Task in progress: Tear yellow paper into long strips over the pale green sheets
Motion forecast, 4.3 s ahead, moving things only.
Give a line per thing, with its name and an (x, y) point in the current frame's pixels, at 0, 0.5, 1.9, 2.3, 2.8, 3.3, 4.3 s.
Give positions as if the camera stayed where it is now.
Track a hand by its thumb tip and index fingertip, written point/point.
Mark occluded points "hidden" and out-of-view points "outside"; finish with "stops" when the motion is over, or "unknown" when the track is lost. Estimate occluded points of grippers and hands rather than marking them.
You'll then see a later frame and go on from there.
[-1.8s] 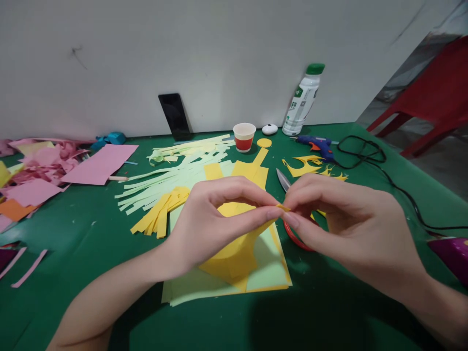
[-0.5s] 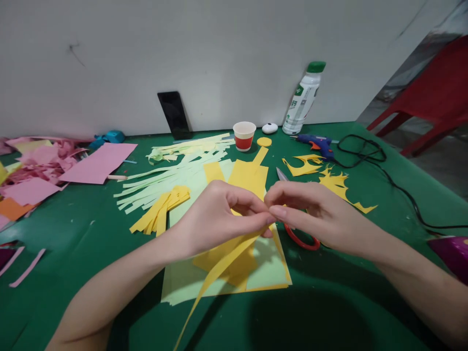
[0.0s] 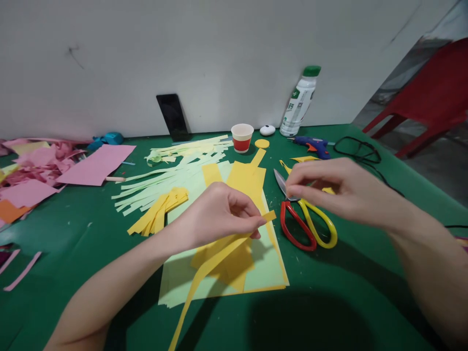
long yellow paper strip: (212, 261) (214, 243) (220, 244) (225, 249) (227, 251) (215, 236) (270, 218)
left hand: (268, 221)/(262, 237) (267, 219)/(265, 231) (253, 223)/(251, 237) (254, 229)/(252, 244) (254, 236)/(254, 250) (252, 221)/(247, 233) (277, 225)/(258, 242)
right hand: (283, 197)/(288, 205) (287, 203)/(303, 212) (299, 206)/(305, 213) (266, 220)/(264, 230) (273, 230)/(277, 236) (302, 198)/(311, 204) (283, 216)/(306, 240)

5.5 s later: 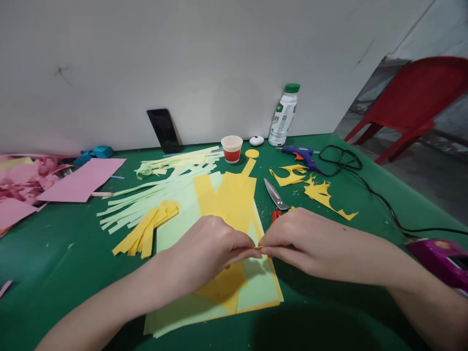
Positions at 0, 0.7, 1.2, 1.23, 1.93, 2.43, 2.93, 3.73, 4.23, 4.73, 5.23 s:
long yellow paper strip: (258, 248) (245, 225) (248, 234) (248, 235) (262, 226) (283, 182) (261, 206) (245, 207) (247, 220) (257, 235) (245, 227)
left hand: (262, 257)/(245, 266) (242, 231)/(232, 247) (250, 238)/(239, 260) (251, 239)/(240, 262) (235, 230)/(218, 263) (209, 170)/(212, 176) (215, 193)/(225, 192) (256, 213)/(257, 226) (250, 227)/(242, 248) (246, 245)/(245, 268) (244, 236)/(237, 257)
right hand: (264, 246)/(279, 268) (295, 227)/(312, 249) (259, 231)/(261, 246) (256, 233)/(260, 250) (294, 222)/(316, 244) (292, 186)/(301, 207) (256, 214)/(256, 218) (246, 207)/(245, 210) (265, 211)/(258, 217) (258, 240)/(258, 251) (292, 206)/(300, 213)

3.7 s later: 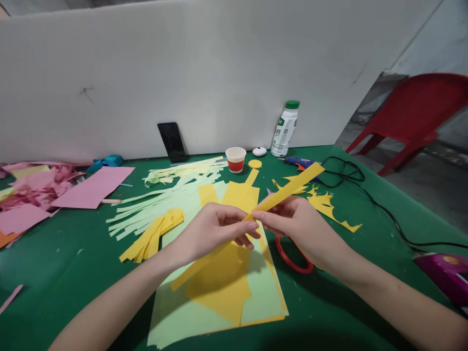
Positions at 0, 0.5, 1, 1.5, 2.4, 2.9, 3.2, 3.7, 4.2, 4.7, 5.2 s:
long yellow paper strip: (250, 217) (252, 230) (261, 244) (250, 236) (248, 240) (245, 231) (238, 226) (250, 239) (249, 234) (239, 218) (265, 214)
left hand: (261, 223)/(262, 235) (255, 236)/(247, 257) (251, 254)/(250, 277) (249, 244)/(242, 265) (249, 245)/(244, 265) (246, 241)/(237, 259) (240, 236)/(233, 250) (247, 242)/(248, 251) (239, 233)/(243, 242) (225, 220)/(228, 223) (220, 217)/(224, 221)
right hand: (251, 217)/(250, 219) (269, 221)/(262, 227) (262, 249)/(262, 260) (294, 217)/(302, 224) (251, 238)/(250, 246) (276, 222)/(278, 230) (290, 210)/(297, 217) (260, 242)/(268, 257) (265, 235)/(297, 248) (289, 225)/(314, 246) unknown

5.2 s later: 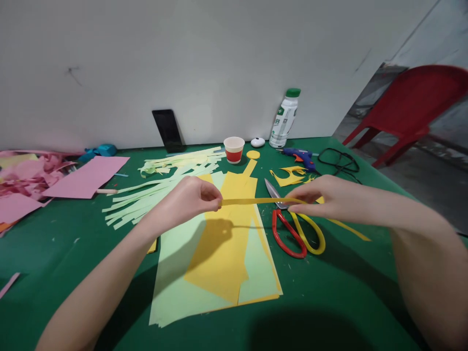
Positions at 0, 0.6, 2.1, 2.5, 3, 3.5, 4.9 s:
long yellow paper strip: (263, 201) (280, 212) (276, 203) (272, 206) (251, 217) (243, 199) (231, 191)
left hand: (219, 204)/(223, 208) (230, 208)/(234, 216) (222, 199)/(227, 206) (246, 209)/(245, 208) (249, 218)/(246, 230) (228, 197)/(228, 204) (222, 190)/(220, 201)

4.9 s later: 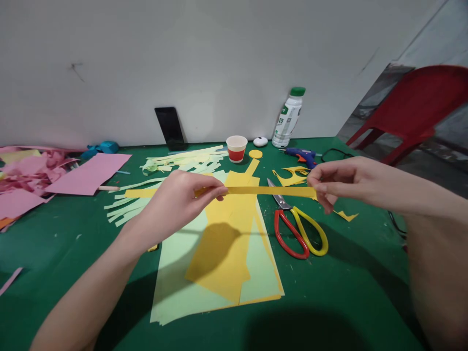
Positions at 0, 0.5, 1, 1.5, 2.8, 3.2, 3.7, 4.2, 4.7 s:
long yellow paper strip: (234, 190) (248, 193) (257, 198) (251, 205) (167, 193) (136, 215) (155, 210) (232, 187) (256, 208)
left hand: (225, 189)/(223, 199) (247, 192)/(238, 214) (262, 207)/(251, 224) (260, 215)/(246, 233) (223, 238)/(242, 230) (256, 215)/(260, 202) (252, 219)/(255, 213) (234, 193)/(232, 196) (245, 214)/(244, 219)
right hand: (312, 185)/(323, 197) (256, 200)/(249, 191) (254, 202)/(246, 199) (257, 196)/(263, 209) (271, 174)/(271, 187) (261, 209)/(258, 234) (268, 214)/(263, 213) (320, 163)/(321, 172) (265, 207)/(259, 212)

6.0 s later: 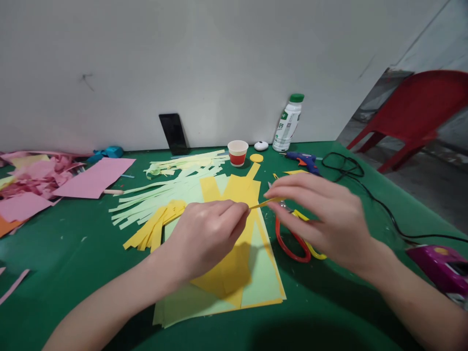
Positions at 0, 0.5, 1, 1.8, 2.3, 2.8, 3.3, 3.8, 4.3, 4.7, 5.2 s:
long yellow paper strip: (253, 207) (255, 216) (257, 221) (232, 198) (252, 218) (241, 203) (242, 203) (256, 218) (236, 199) (259, 207) (259, 214)
left hand: (241, 212)/(241, 219) (246, 219)/(240, 232) (246, 223)/(236, 239) (222, 201)/(224, 207) (243, 221)/(236, 237) (229, 208)/(230, 219) (231, 208)/(231, 218) (243, 220)/(243, 233) (225, 204)/(225, 214) (255, 208)/(256, 218) (263, 214)/(264, 224)
right hand: (274, 199)/(269, 200) (259, 212)/(258, 219) (262, 218)/(263, 226) (307, 172)/(307, 172) (257, 217)/(253, 220) (276, 193)/(275, 199) (286, 178)/(282, 177) (262, 214)/(259, 220) (301, 176)/(305, 181) (266, 204)/(267, 206) (252, 204)/(275, 226)

